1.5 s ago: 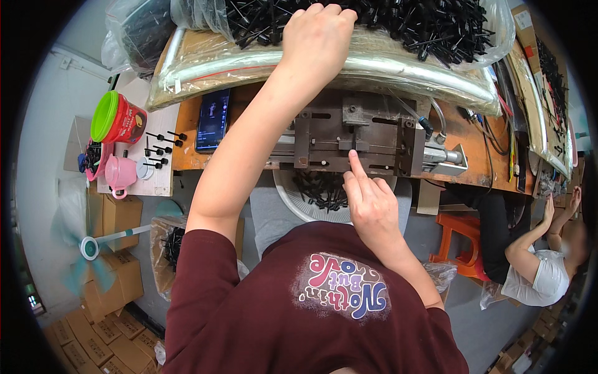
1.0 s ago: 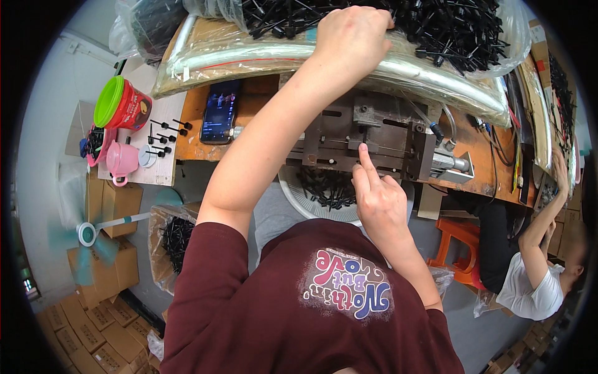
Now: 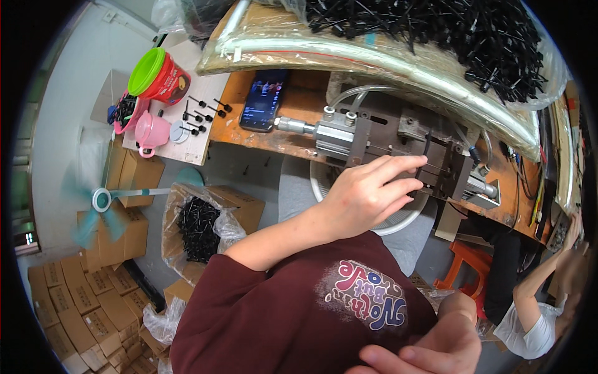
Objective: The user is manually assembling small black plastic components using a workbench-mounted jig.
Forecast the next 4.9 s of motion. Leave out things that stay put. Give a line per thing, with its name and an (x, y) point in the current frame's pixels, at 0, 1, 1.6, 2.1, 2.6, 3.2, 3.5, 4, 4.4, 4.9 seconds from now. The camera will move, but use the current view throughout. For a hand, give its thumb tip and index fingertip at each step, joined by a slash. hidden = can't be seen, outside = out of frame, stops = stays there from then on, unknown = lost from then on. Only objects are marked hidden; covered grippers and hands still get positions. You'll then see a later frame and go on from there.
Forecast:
black plastic stem with knob: (423, 157) (404, 149) hidden hidden hidden hidden hidden hidden hidden hidden
black plastic stem with knob: hidden (469, 75) (420, 165) (403, 155) (404, 152) hidden hidden hidden hidden hidden
black plastic stem with knob: hidden (481, 83) (421, 184) (463, 188) (432, 199) (404, 156) (406, 150) (403, 156) hidden hidden
left hand: (404, 199)/(415, 185) (389, 192)/(395, 182) (407, 179)/(420, 150) (386, 198)/(392, 187) (388, 194)/(395, 182) (376, 238)/(381, 220) (397, 173)/(400, 165) (478, 90)/(479, 88) (470, 91)/(471, 85) (457, 195)/(463, 164)
right hand: outside/(360, 358) (491, 83)/(485, 71) (423, 176)/(427, 156) (440, 184)/(468, 151) (415, 208)/(431, 196) (392, 198)/(396, 191) (398, 192)/(399, 186) (390, 199)/(397, 191) (385, 260)/(400, 248) unknown

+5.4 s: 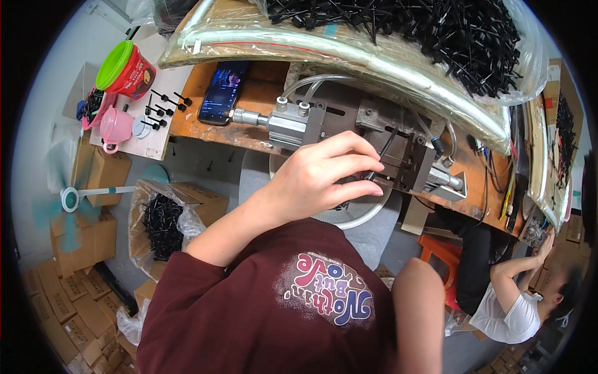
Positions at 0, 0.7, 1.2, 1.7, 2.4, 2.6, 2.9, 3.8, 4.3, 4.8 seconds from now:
black plastic stem with knob: (383, 153) (359, 146) (366, 141) (367, 141) hidden hidden hidden hidden hidden hidden
black plastic stem with knob: hidden hidden hidden hidden hidden hidden hidden (417, 67) (447, 86) (398, 165)
black plastic stem with knob: hidden hidden hidden hidden hidden hidden hidden hidden (420, 61) (409, 48)
left hand: (376, 193)/(383, 167) (347, 192)/(349, 177) (356, 188)/(358, 174) (354, 188)/(357, 175) (345, 228)/(354, 205) (345, 227)/(358, 202) (337, 221)/(351, 203) (395, 73)/(406, 56) (417, 64)/(423, 53) (402, 49)/(403, 38)

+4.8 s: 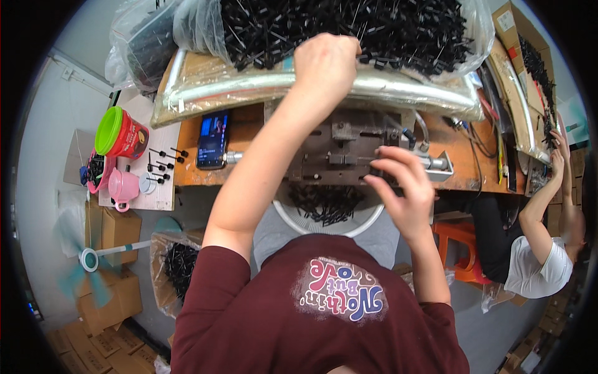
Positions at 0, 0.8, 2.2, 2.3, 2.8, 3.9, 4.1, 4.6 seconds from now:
black plastic stem with knob: (361, 56) (335, 132) (346, 157) (346, 166) (341, 192) hidden hidden hidden
black plastic stem with knob: hidden hidden (369, 138) (369, 167) (379, 178) (345, 161) (346, 154) (344, 156)
black plastic stem with knob: hidden hidden (381, 163) (376, 190) (375, 221) (388, 210) (393, 205) (372, 184)
left hand: (354, 59)/(353, 48) (337, 172)/(344, 146) (343, 198)/(345, 186) (343, 204)/(345, 191) (332, 227)/(337, 211) (342, 203)/(344, 191) stops
right hand: (371, 178)/(378, 164) (348, 194)/(347, 186) (387, 143)/(378, 126) (381, 171)/(376, 153) (377, 195)/(371, 186) (362, 218)/(385, 174) (363, 224)/(395, 172) (364, 211)/(366, 201)

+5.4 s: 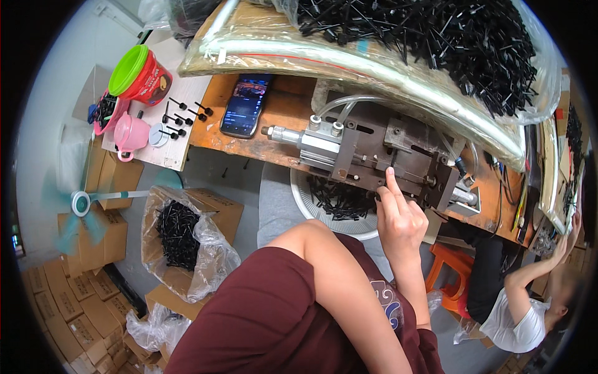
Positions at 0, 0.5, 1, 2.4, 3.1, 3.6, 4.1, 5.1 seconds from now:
black plastic stem with knob: (392, 162) (385, 178) (349, 223) hidden hidden hidden hidden hidden
black plastic stem with knob: hidden hidden hidden (426, 145) (390, 164) (391, 160) (370, 236) hidden
left hand: outside outside outside (405, 183)/(423, 169) (372, 203)/(377, 194) (374, 200)/(380, 191) (361, 244)/(371, 232) (364, 243)/(383, 211)
right hand: (387, 201)/(385, 192) (378, 206)/(379, 199) (349, 239)/(352, 227) (414, 183)/(424, 172) (429, 234)/(423, 217) (407, 238)/(405, 224) (387, 243)/(386, 238) (435, 59)/(435, 58)

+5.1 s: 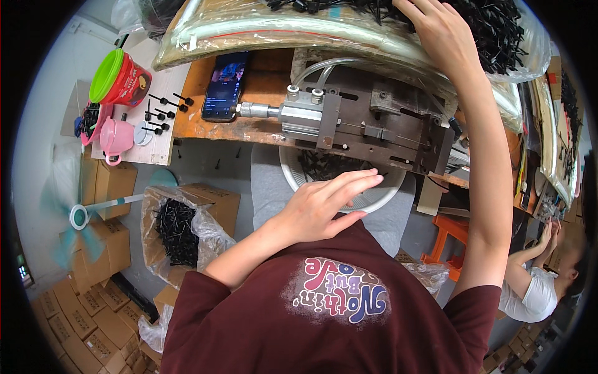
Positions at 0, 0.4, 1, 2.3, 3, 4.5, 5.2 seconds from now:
black plastic stem with knob: hidden (405, 16) (404, 148) (393, 184) (387, 191) (385, 192) (377, 138)
left hand: (361, 217)/(377, 179) (368, 201)/(382, 176) (373, 191)/(391, 168) (363, 224)/(376, 205) (358, 227)/(372, 208) (362, 228)/(374, 210) (369, 185)/(370, 169)
right hand: (413, 19)/(413, 18) (421, 9)/(425, 6) (412, 129)/(397, 119) (429, 141)/(407, 146) (422, 150)/(399, 155) (400, 174)/(398, 162) (399, 163)/(412, 143)

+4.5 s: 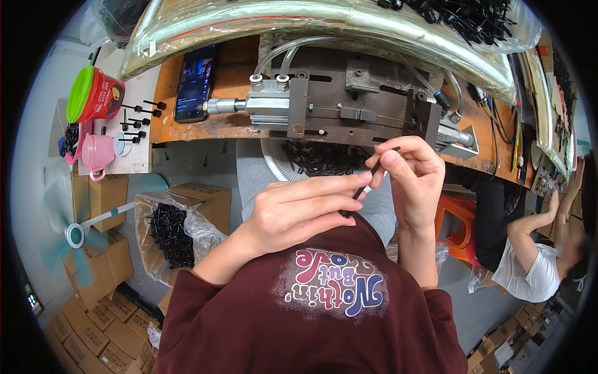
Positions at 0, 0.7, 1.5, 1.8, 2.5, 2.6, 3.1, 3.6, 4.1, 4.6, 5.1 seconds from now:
black plastic stem with knob: (368, 180) (358, 120) (380, 158) (377, 174) (380, 180) (380, 180) (376, 183) (375, 181) (369, 180) (369, 171) (354, 115)
left hand: (347, 220)/(357, 200) (354, 171)/(352, 154) (361, 196)/(365, 178) (358, 217)/(367, 197) (350, 221)/(360, 205) (350, 221)/(360, 205) (350, 223)/(359, 205) (348, 223)/(357, 204) (348, 216)/(358, 197) (349, 208)/(356, 191) (349, 168)/(350, 153)
right hand: (383, 158)/(380, 146) (384, 145)/(396, 123) (397, 137)/(394, 116) (400, 138)/(381, 132) (417, 134)/(395, 143) (415, 135)/(395, 145) (409, 144)/(389, 151) (397, 153)/(384, 150) (383, 160)/(384, 149) (384, 147)/(376, 139) (387, 152)/(403, 125)

